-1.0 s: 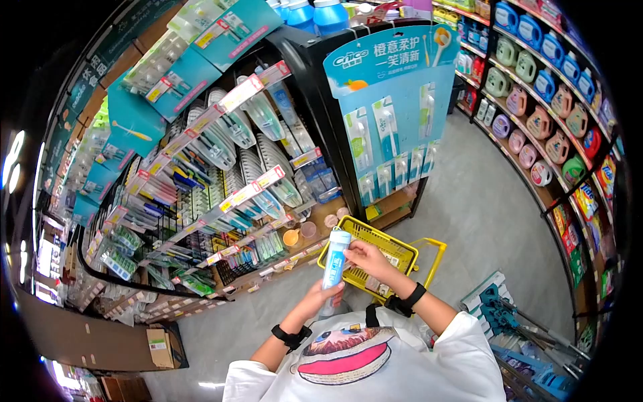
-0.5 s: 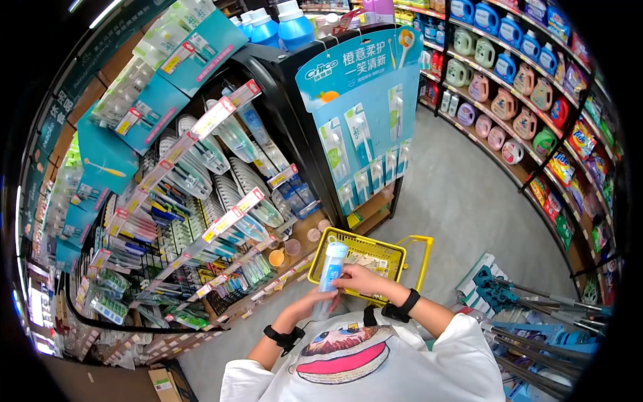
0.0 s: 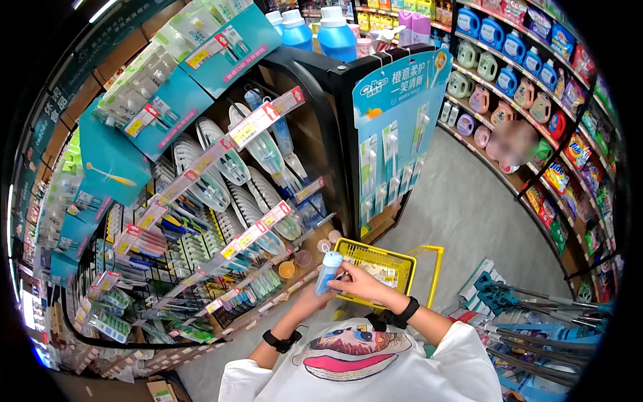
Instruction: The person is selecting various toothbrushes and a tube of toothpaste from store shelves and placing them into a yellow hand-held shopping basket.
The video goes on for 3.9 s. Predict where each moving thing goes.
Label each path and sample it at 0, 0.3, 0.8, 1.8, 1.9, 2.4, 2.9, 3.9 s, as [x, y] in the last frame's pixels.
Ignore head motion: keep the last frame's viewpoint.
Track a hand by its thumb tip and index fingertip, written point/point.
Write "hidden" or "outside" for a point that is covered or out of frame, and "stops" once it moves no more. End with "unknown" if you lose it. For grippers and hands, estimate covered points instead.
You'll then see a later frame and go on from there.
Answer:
left hand: [333, 291]/[332, 289] [332, 290]/[326, 274] [314, 292]/[322, 288] [309, 299]/[318, 300] [309, 299]/[318, 299] [301, 295]/[306, 283] [294, 281]/[309, 301] [311, 291]/[316, 295]
right hand: [330, 281]/[330, 269] [332, 273]/[334, 270] [332, 260]/[332, 261] [320, 291]/[326, 290] [318, 291]/[322, 289] [326, 287]/[327, 277] [333, 279]/[331, 273] [328, 283]/[326, 276]

